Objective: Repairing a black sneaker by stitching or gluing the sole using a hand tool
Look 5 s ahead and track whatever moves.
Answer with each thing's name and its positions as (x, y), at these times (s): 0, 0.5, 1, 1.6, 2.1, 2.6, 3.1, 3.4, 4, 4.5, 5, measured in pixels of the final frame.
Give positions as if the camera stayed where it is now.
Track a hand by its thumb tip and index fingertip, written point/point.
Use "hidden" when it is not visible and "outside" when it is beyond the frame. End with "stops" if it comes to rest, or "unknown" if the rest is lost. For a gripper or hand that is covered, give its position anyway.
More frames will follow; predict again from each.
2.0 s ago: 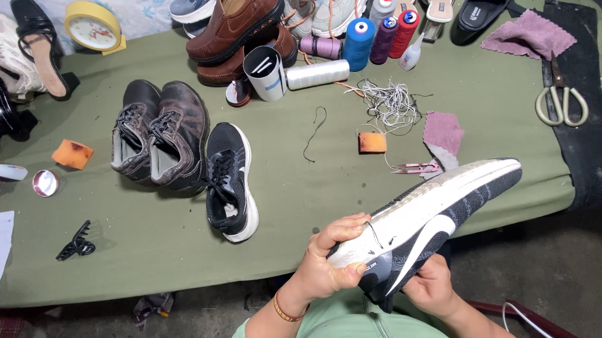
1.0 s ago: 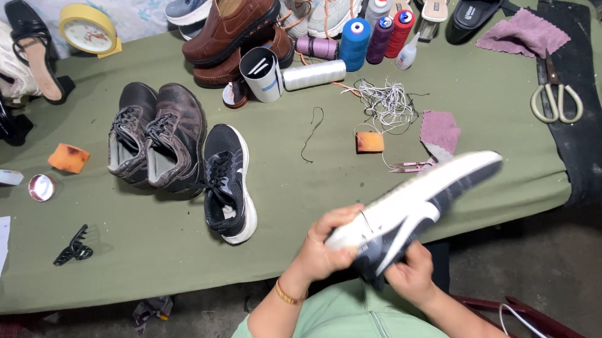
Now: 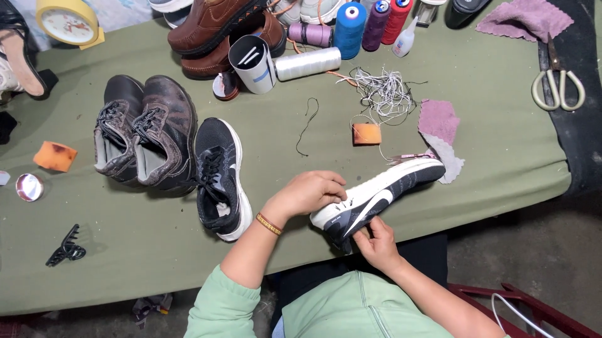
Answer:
black stitching thread: (345, 202) (336, 206) (331, 210) (310, 242) (336, 204) (334, 201) (337, 202) (338, 203) (338, 201) (338, 203) (343, 193)
left hand: (337, 198)/(344, 200) (329, 201)/(325, 205) (322, 218)/(313, 221) (301, 236)/(294, 237) (329, 209)/(325, 208) (323, 201)/(321, 205) (328, 201)/(325, 204) stops
right hand: (358, 231)/(360, 221) (358, 228)/(358, 220) (357, 225)/(355, 221) (353, 223)/(351, 221) (352, 225)/(344, 217) (352, 225)/(343, 219) (350, 225)/(344, 228) (353, 227)/(345, 218) (349, 227)/(344, 226) (347, 224)/(340, 230) (347, 222)/(337, 221)

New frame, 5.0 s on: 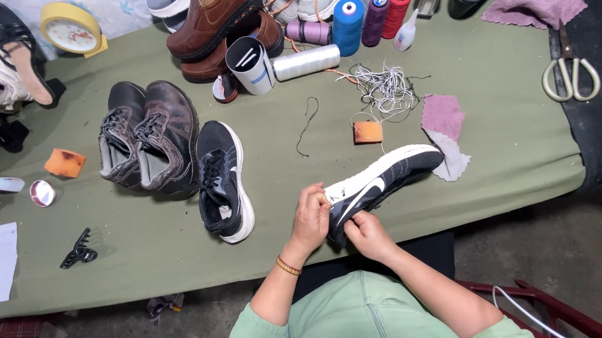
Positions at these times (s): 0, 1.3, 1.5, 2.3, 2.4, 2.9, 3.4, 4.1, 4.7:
wooden-handled stitching awl: hidden hidden hidden (362, 249) (360, 244) (351, 224) (352, 225) (370, 245) hidden
black stitching thread: (334, 198) (334, 197) (338, 196) (340, 201) (340, 200) (308, 237) (305, 235) (303, 235) (345, 213)
left hand: (329, 204)/(325, 206) (328, 202)/(324, 205) (331, 203)/(326, 207) (347, 225)/(335, 211) (342, 222)/(335, 217) (340, 219)/(336, 219) (341, 220)/(337, 219) (344, 219)/(338, 219) (298, 213)/(294, 208)
right hand: (349, 222)/(339, 221) (346, 216)/(341, 228) (344, 217)/(340, 229) (345, 224)/(333, 209) (345, 226)/(338, 215) (345, 225)/(342, 221) (345, 225)/(346, 231) (351, 229)/(343, 226) (350, 224)/(336, 222)

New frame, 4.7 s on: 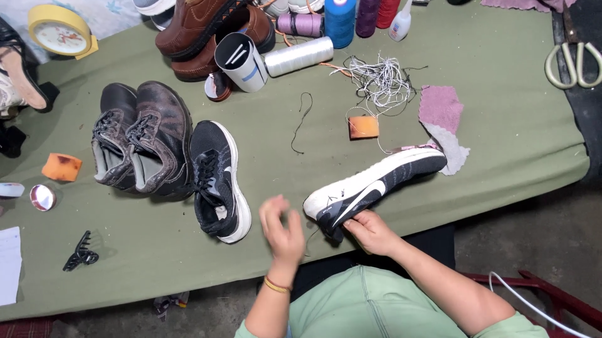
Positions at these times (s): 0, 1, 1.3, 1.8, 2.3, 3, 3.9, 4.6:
black sneaker with white sole: (373, 190) (368, 193) (364, 190) (359, 191) (365, 195) (368, 207) (365, 210) (364, 204)
wooden-handled stitching awl: hidden (354, 247) (354, 250) hidden hidden (361, 257) hidden hidden
left hand: (293, 211)/(288, 206) (330, 201)/(319, 188) (330, 204)/(316, 190) (331, 211)/(313, 196) (321, 206)/(310, 196) (325, 211)/(315, 199) (320, 211)/(311, 200) (318, 208)/(308, 198)
right hand: (347, 221)/(333, 218) (346, 225)/(341, 236) (344, 227)/(339, 237) (343, 230)/(335, 238) (342, 233)/(342, 246) (347, 236)/(349, 257) (341, 232)/(333, 240) (350, 234)/(350, 237)

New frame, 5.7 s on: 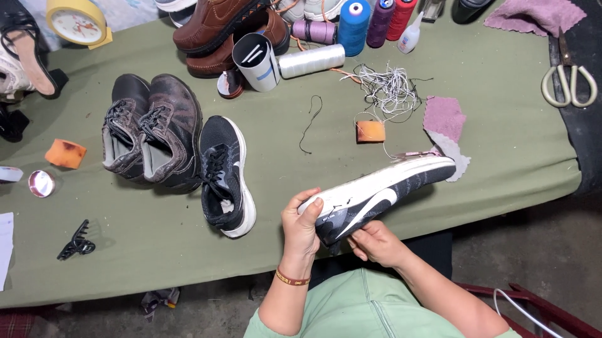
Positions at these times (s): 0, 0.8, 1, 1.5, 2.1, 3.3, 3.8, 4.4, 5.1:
black sneaker with white sole: (374, 200) (379, 195) (379, 185) (386, 190) (388, 190) (385, 184) (383, 180) (387, 184) (378, 180)
wooden-handled stitching awl: hidden (358, 213) (350, 206) (378, 220) (358, 204) (362, 197) (361, 195) (370, 197) (373, 208)
left hand: (322, 198)/(314, 189) (315, 191)/(314, 192) (342, 224)/(322, 183) (323, 191)/(327, 176) (327, 184)/(326, 182) (324, 178)/(328, 170) (324, 177)/(326, 169) (323, 179)/(326, 171) (334, 204)/(340, 200)
right hand: (353, 231)/(350, 242) (358, 220)/(359, 214) (349, 213)/(347, 206) (356, 202)/(343, 194) (355, 212)/(357, 197) (361, 202)/(364, 196) (366, 205)/(375, 201) (369, 204)/(375, 200) (370, 221)/(373, 201)

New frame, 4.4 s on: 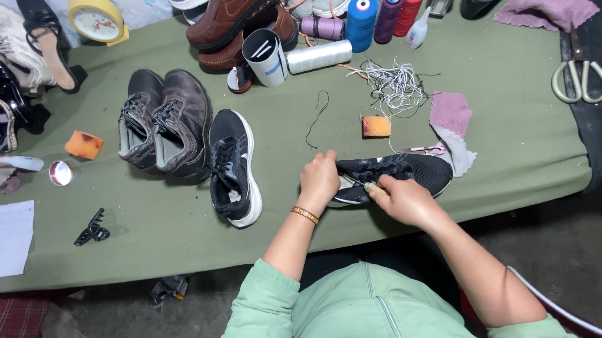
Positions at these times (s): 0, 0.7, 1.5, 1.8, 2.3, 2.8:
black sneaker with white sole: (390, 178) (381, 173) (376, 153) (347, 162) (353, 161) (367, 194)
wooden-handled stitching awl: (373, 191) (376, 200) (386, 203) (375, 208) (387, 204) hidden
left hand: (328, 173)/(330, 165) (338, 197)/(344, 193) (334, 204)/(340, 196) (329, 210)/(335, 199) (325, 205)/(332, 198) (336, 253)/(340, 195)
right hand: (372, 197)/(379, 194) (373, 213)/(375, 193) (386, 207)/(386, 197) (379, 222)/(375, 210) (389, 212)/(385, 199) (383, 232)/(380, 221)

